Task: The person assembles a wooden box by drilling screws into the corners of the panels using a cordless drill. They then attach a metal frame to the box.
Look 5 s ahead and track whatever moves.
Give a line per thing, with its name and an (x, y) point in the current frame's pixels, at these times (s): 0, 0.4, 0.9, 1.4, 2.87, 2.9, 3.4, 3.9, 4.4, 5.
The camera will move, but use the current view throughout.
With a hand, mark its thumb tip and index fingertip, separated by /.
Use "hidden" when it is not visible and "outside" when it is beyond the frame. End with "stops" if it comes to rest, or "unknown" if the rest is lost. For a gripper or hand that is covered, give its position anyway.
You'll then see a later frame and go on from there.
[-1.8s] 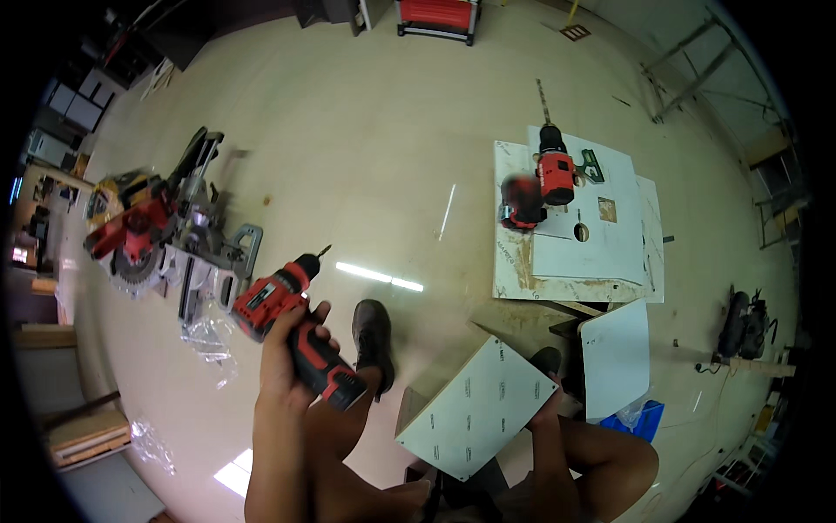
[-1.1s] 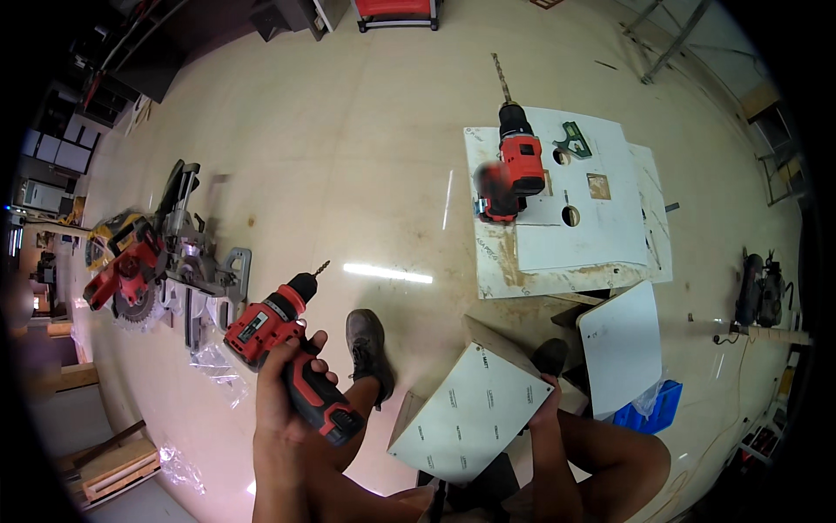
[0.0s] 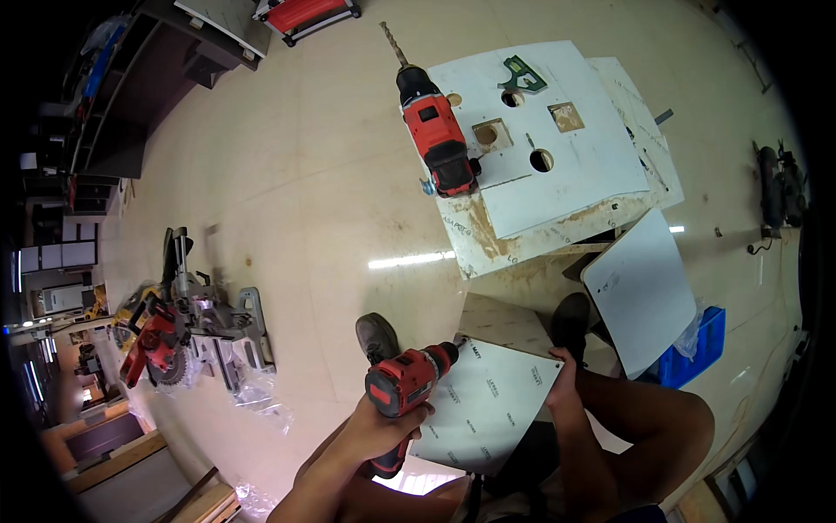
red and black cordless drill with short bit: (406, 380) (440, 389) (421, 377) (416, 385) (415, 369) (414, 369) (410, 370) (411, 366) (414, 359) (401, 364)
left hand: (424, 414)/(425, 391) (435, 420)/(436, 383) (420, 408)/(421, 380) (417, 415)/(419, 386) (407, 402)/(414, 377) (408, 402)/(415, 376) (405, 405)/(413, 381) (408, 401)/(416, 376) (409, 397)/(415, 374) (400, 397)/(410, 372)
right hand: (552, 348)/(530, 347) (547, 347)/(527, 347) (537, 348)/(515, 348) (526, 351)/(508, 350) (531, 347)/(524, 326) (531, 347)/(524, 326) (530, 347)/(523, 328) (527, 338)/(526, 326) stops

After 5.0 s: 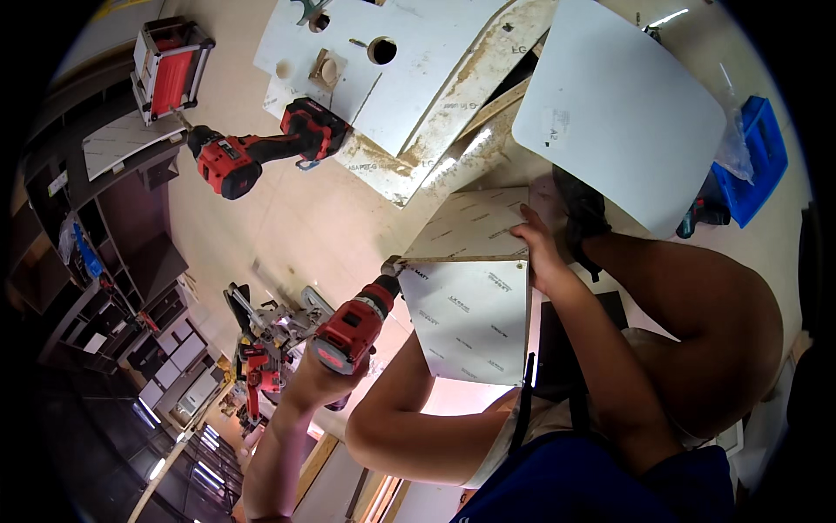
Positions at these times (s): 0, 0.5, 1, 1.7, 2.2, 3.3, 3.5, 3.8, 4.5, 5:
red and black cordless drill with short bit: (354, 328) (336, 342) (309, 352) (284, 387) (279, 398) (281, 429) (278, 411) (506, 520) (671, 95) (622, 103)
white wooden box: (469, 298) (474, 298) (486, 302) (471, 322) stops
left hand: (365, 356)/(367, 330) (369, 359)/(365, 340) (354, 362)/(348, 338) (314, 390)/(305, 369) (297, 402)/(298, 380) (278, 418)/(285, 403) (285, 406)/(287, 390) (509, 498)/(456, 507) (426, 460)/(400, 445) (430, 456)/(413, 436)
right hand: (516, 227)/(519, 207) (523, 226)/(525, 205) (545, 217)/(534, 203) (611, 182)/(617, 151) (685, 414)/(731, 341) (693, 374)/(774, 261) (699, 358)/(761, 298) (508, 488)/(530, 444) (696, 128)/(696, 92) (651, 131)/(645, 81)

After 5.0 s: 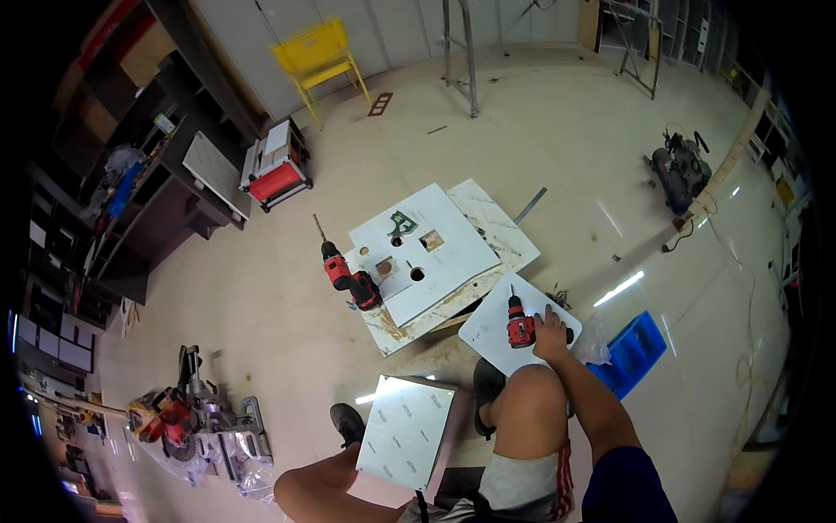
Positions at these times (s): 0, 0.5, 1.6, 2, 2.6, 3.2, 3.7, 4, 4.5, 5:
white wooden box: (408, 429) (408, 429) (380, 426) (390, 421) (431, 421) (439, 412) (427, 410) stops
left hand: outside (342, 478)/(324, 465) (325, 424)/(328, 434) (342, 430)/(351, 435) (375, 430)/(385, 436) (391, 424)/(395, 429) (363, 415)/(361, 414) (286, 449)/(281, 439) outside/(315, 516) outside
right hand: (539, 343)/(539, 316) (553, 394)/(551, 370) (371, 449)/(368, 430) (377, 444)/(374, 423) (385, 451)/(386, 437) (380, 444)/(394, 439) (382, 440)/(395, 437) (380, 439)/(390, 431) (514, 412)/(511, 393) (569, 472)/(554, 464)

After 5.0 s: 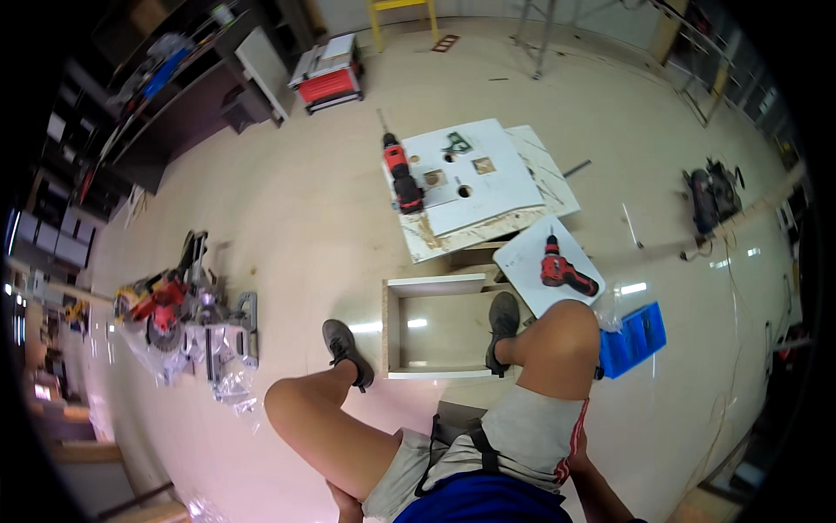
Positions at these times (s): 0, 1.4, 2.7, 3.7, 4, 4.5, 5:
left hand: (322, 472)/(336, 451) (287, 406)/(289, 391) (285, 408)/(271, 391) (266, 385)/(268, 372) (264, 391)/(263, 380) (272, 407)/(258, 393) (269, 416)/(271, 398)
right hand: (574, 422)/(558, 411) (549, 379)/(539, 371) (560, 387)/(539, 394) (554, 337)/(564, 310) (554, 339)/(565, 312) (569, 339)/(582, 312) (608, 323)/(602, 311)

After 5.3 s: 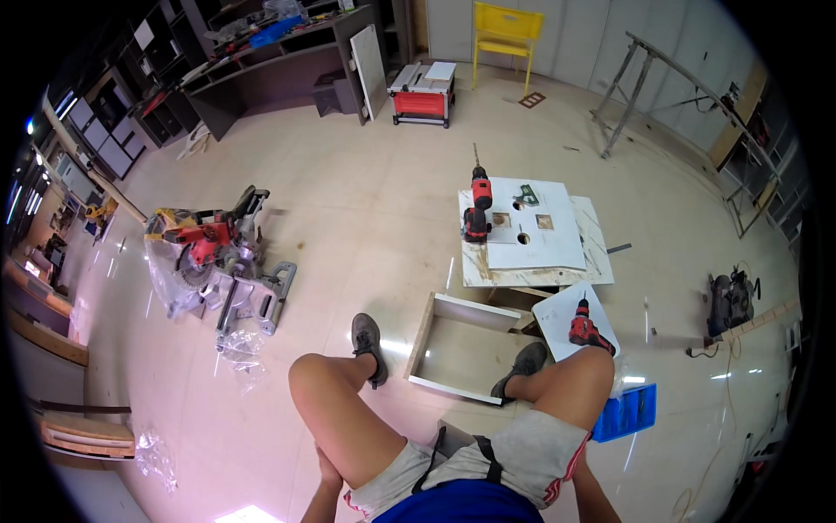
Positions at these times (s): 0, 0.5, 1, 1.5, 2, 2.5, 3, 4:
left hand: (318, 441)/(335, 431) (305, 420)/(298, 404) (317, 385)/(298, 353) (310, 375)/(313, 355) (328, 358)/(334, 334) (316, 386)/(306, 366) (266, 410)/(279, 408) (261, 361)/(240, 351)
right hand: (585, 421)/(569, 413) (597, 409)/(603, 395) (595, 382)/(602, 355) (600, 373)/(601, 362) (602, 366)/(603, 355) (576, 391)/(587, 371) (609, 404)/(615, 389) (615, 349)/(618, 343)

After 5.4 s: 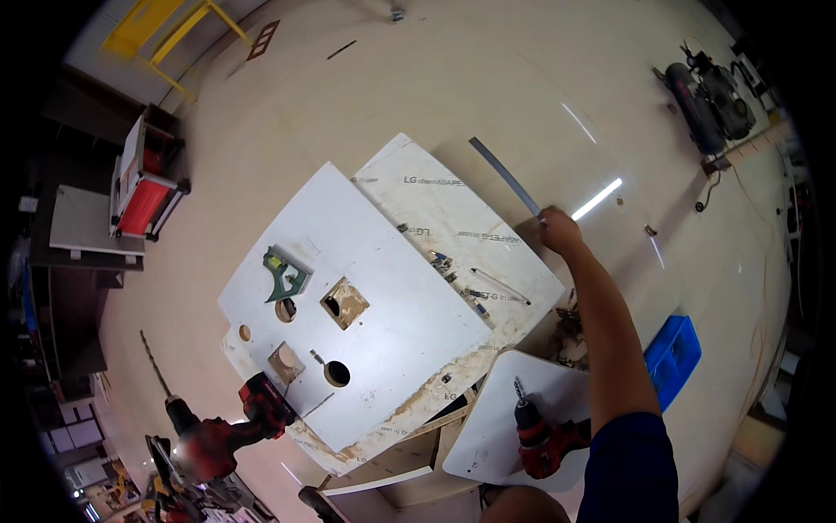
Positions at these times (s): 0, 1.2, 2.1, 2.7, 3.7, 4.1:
metal ruler: (507, 178) outside outside outside outside (399, 519)
white pencil: (500, 285) outside outside outside (428, 487) (420, 488)
left hand: outside outside outside outside outside/(329, 522) (365, 506)/(377, 497)
right hand: (543, 228)/(543, 223) outside outside outside (436, 511)/(425, 508) (415, 496)/(412, 489)

